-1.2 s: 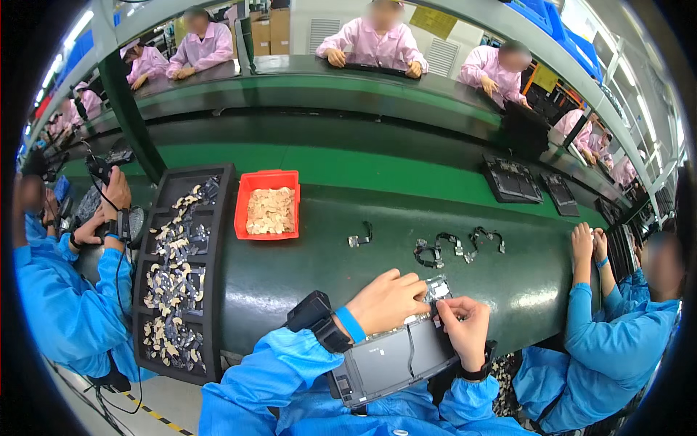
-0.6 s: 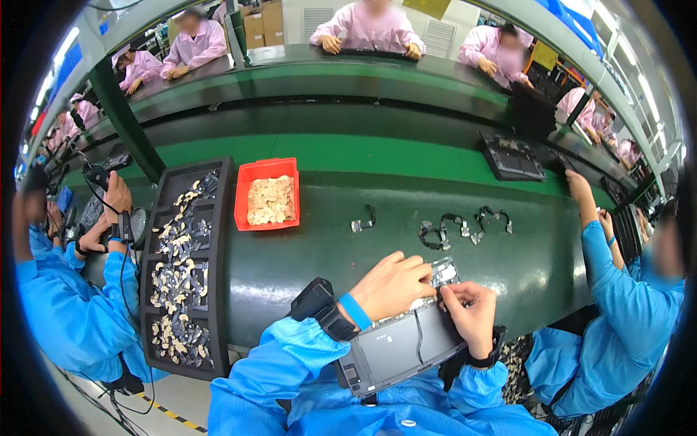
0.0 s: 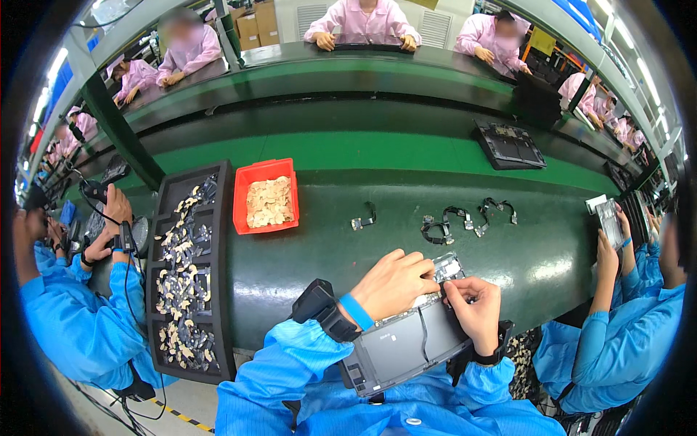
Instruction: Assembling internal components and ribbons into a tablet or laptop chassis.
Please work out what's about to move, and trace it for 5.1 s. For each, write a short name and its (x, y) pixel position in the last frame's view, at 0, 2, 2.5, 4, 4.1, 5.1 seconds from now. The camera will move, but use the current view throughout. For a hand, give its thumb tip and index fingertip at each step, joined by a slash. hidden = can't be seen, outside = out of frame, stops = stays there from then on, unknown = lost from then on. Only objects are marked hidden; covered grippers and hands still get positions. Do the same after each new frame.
open gray tablet chassis: (405, 336) (407, 334) (406, 336) (407, 341) (410, 339) (415, 325)
black ribbon cable with connector: (446, 298) (446, 299) (444, 302) hidden hidden (480, 302)

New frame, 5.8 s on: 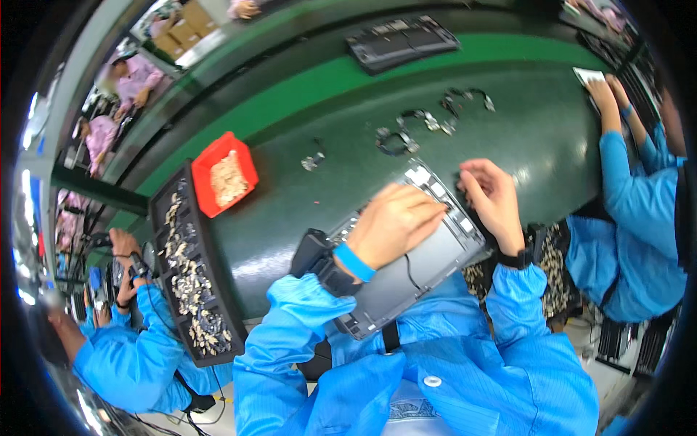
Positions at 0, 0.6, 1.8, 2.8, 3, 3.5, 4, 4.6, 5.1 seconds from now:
open gray tablet chassis: (403, 256) (410, 258) (408, 260) (411, 258) (410, 258) (410, 257) (416, 249) (411, 257) (415, 258)
left hand: (439, 222)/(442, 215) (453, 225)/(454, 215) stops

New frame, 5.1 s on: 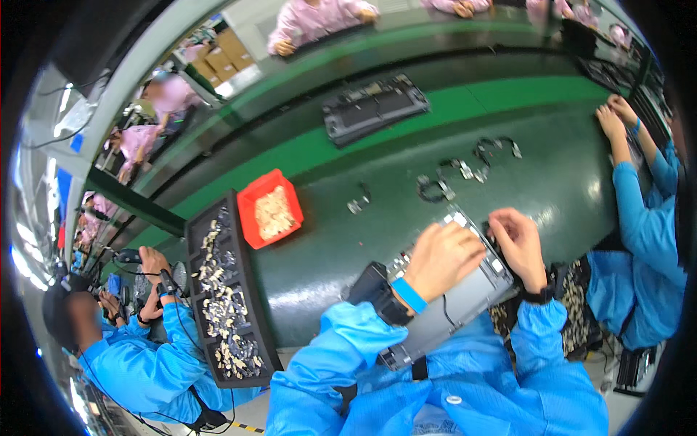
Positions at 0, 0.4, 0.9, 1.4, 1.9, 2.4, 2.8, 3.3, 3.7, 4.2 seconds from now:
open gray tablet chassis: (444, 292) (443, 292) (444, 293) (440, 293) (439, 293) (429, 285) (428, 287) (426, 282) (428, 282) (425, 276)
left hand: (481, 258)/(479, 251) (477, 260)/(476, 253) (477, 256)/(475, 252) (485, 257)/(480, 252) (485, 261)/(480, 256) (496, 307)/(477, 252) (490, 312)/(472, 239) (474, 319)/(469, 262) (475, 319)/(477, 261) (472, 318)/(476, 275)

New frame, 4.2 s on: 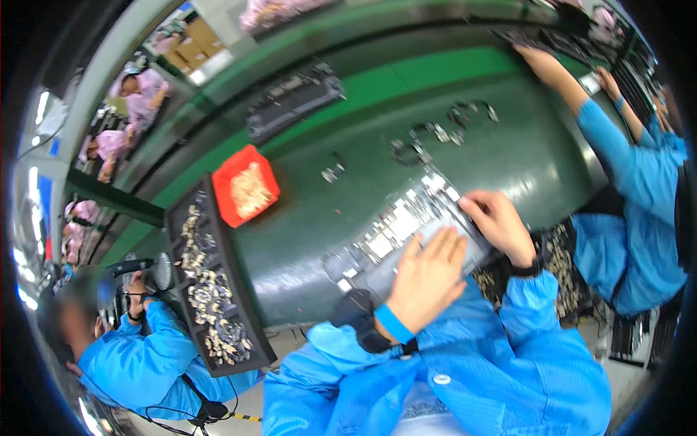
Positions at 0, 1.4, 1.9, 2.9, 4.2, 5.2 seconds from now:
open gray tablet chassis: (408, 242) (416, 64) (337, 58) stops
open gray tablet chassis: (295, 100) (295, 100) (295, 100) (413, 103) (411, 249) (417, 236)
left hand: (460, 284)/(460, 240) (500, 260)/(497, 252) (504, 276)/(498, 273) (495, 271)/(487, 268) (342, 289)/(328, 290) (367, 279)/(354, 273)
right hand: (462, 201)/(464, 207) (469, 50)/(471, 43) (330, 70)/(355, 79) (513, 78)/(506, 53) (480, 219)/(482, 182) (452, 145)/(473, 158)

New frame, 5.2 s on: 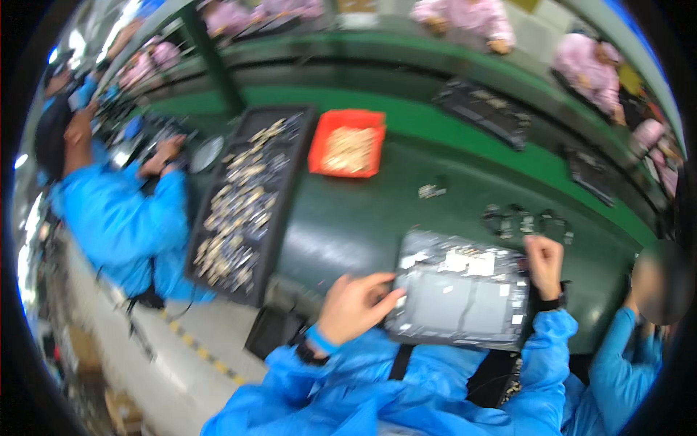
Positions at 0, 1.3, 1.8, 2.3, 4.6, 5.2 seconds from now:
black ribbon cable with tan backing: hidden hidden (259, 140) (404, 185) (486, 245) (500, 234)
left hand: (398, 297)/(387, 283) (272, 160)/(259, 155) (255, 146)/(253, 139) (395, 154)/(400, 143) (478, 243)/(479, 234) (448, 206)/(446, 199)
right hand: (525, 238)/(531, 259) (530, 232)/(539, 252) (526, 235)/(530, 256) (546, 227)/(541, 246) (490, 242)/(486, 235) (506, 232)/(504, 227)

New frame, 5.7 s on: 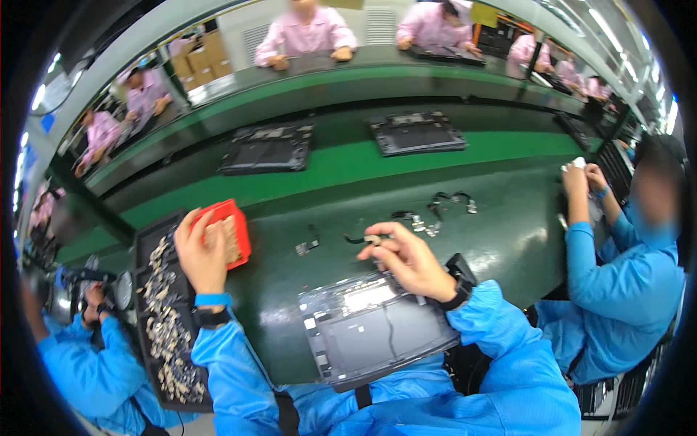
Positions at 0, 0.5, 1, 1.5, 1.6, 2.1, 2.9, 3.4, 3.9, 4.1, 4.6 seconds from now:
black ribbon cable with tan backing: (366, 239) (358, 244) (361, 261) (365, 279) (364, 279) (356, 270) (369, 243) (369, 247) (395, 286) (387, 286) (382, 284)
left hand: (215, 226)/(208, 215) (277, 246)/(275, 229) (362, 277)/(362, 261) (355, 275)/(354, 268) (355, 275)/(353, 269) (340, 268)/(337, 265) (323, 251)/(316, 259) (368, 280)/(360, 290) (388, 299)/(382, 299) (386, 297)/(375, 297) (376, 287)/(370, 289)
right hand: (376, 252)/(366, 240) (375, 257)/(366, 250) (374, 274)/(365, 264) (380, 280)/(365, 270) (380, 280)/(365, 273) (377, 277)/(364, 269) (388, 255)/(379, 244) (386, 269)/(376, 247) (405, 274)/(402, 272) (391, 282)/(384, 278) (384, 285)/(380, 274)

